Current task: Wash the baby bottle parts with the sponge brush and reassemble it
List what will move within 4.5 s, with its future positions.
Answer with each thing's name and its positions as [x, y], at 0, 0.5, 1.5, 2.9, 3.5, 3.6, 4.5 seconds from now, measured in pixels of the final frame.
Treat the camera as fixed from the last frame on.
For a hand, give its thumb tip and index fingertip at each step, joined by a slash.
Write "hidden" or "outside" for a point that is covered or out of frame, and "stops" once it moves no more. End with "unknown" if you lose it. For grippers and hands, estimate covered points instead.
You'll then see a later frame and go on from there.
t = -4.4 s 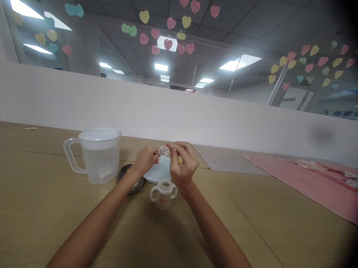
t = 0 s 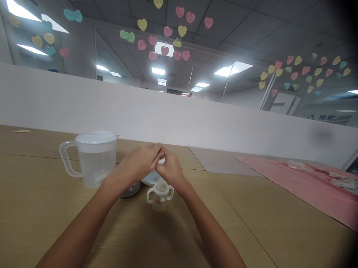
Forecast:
white screw collar ring: [161, 160] [162, 158] [162, 158] [162, 181] [162, 186] stops
clear nipple with straw: [162, 182] [162, 182] [162, 182] [162, 174] hidden hidden hidden
left hand: [159, 152]/[158, 156] [159, 146]/[159, 148] [167, 159]/[166, 156] [165, 200]/[156, 174] [165, 200]/[158, 176] [165, 200]/[158, 176] [164, 200]/[155, 174]
right hand: [156, 157]/[155, 156] [155, 155]/[159, 140] [164, 158]/[165, 144] [161, 177]/[159, 176] [159, 174]/[161, 176] [154, 169]/[161, 177] [153, 187]/[155, 168]

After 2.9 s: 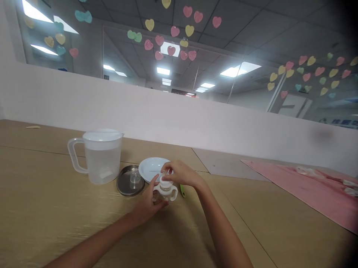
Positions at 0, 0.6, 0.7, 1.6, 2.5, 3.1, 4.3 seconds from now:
white screw collar ring: [166, 182] [166, 186] [165, 186] [165, 187] [163, 187] stops
clear dome bottle cap: [135, 178] [135, 178] [135, 178] [135, 178] [135, 178] [135, 175] [160, 167]
left hand: [168, 200]/[159, 174] [168, 200]/[161, 176] [168, 201]/[161, 177] [167, 200]/[158, 174] [167, 201]/[156, 173] [136, 172]/[134, 164] [162, 190]/[154, 168]
right hand: [164, 178]/[163, 176] [162, 174]/[164, 176] [158, 169]/[165, 178] [157, 187]/[159, 168] [156, 186]/[158, 171] [154, 189]/[159, 172] [156, 174]/[157, 159]

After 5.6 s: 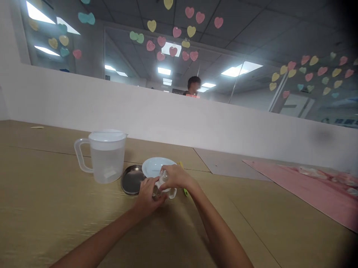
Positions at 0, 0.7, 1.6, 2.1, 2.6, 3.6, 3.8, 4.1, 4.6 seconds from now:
clear dome bottle cap: [164, 177] [166, 177] [167, 176] [169, 177] [169, 176] [172, 165] [168, 172] hidden hidden
right hand: [160, 190]/[161, 176] [161, 162]/[160, 165] [164, 183]/[160, 170] [165, 184]/[161, 173] [165, 183]/[161, 172] [167, 168]/[170, 163] [166, 176]/[166, 173] [165, 174]/[166, 173] [164, 162]/[167, 177]

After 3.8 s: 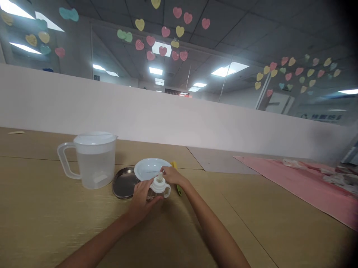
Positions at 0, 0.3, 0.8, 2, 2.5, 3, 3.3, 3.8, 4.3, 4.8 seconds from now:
white screw collar ring: [159, 184] [159, 184] [159, 184] [159, 179] [170, 151] [162, 166] [155, 170] [159, 170] [165, 165] [170, 161]
clear nipple with straw: [160, 177] [160, 177] [160, 177] [161, 172] [173, 148] [164, 162] [158, 167] [163, 167] [168, 163] [174, 160]
left hand: [161, 195]/[157, 179] [161, 194]/[157, 179] [161, 194]/[157, 179] [160, 195]/[156, 179] [158, 194]/[152, 173] [153, 188]/[155, 176] [152, 186]/[155, 177] stops
right hand: [159, 176]/[160, 174] [158, 174]/[159, 173] [155, 162]/[160, 177] [162, 172]/[156, 170] [176, 146]/[175, 144] [163, 161]/[161, 160] [159, 162]/[158, 163] [163, 163]/[162, 163] [170, 159]/[168, 160] [176, 156]/[174, 156]

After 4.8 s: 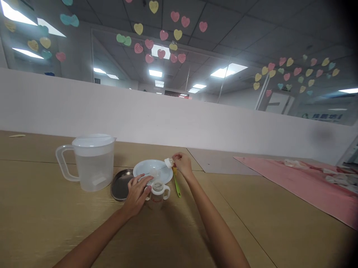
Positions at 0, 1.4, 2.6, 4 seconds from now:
white screw collar ring: [169, 162] [155, 171] [145, 181] [137, 174]
clear nipple with straw: [172, 162] [157, 167] [150, 174] [156, 171]
left hand: [150, 186]/[154, 178] [158, 196]/[154, 178] [149, 186]/[145, 172] [140, 178]/[135, 167]
right hand: [174, 157]/[173, 157] [157, 162]/[157, 162] [149, 177]/[146, 175] [156, 167]/[159, 168]

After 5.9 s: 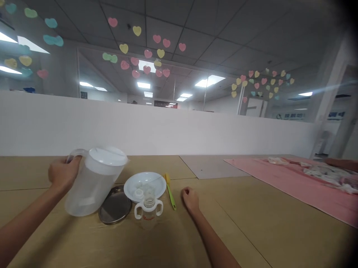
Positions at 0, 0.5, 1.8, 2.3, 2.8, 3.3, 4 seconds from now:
clear plastic pitcher: [96, 181] [96, 182] hidden [104, 181] [77, 184] stops
left hand: [84, 154]/[78, 163] [97, 154]/[95, 158] unknown
right hand: [186, 190]/[182, 192] [183, 191]/[181, 193] [182, 192]/[179, 194] [181, 191]/[179, 194] [181, 191]/[179, 195] [173, 192]/[173, 198] [171, 198]/[172, 197]

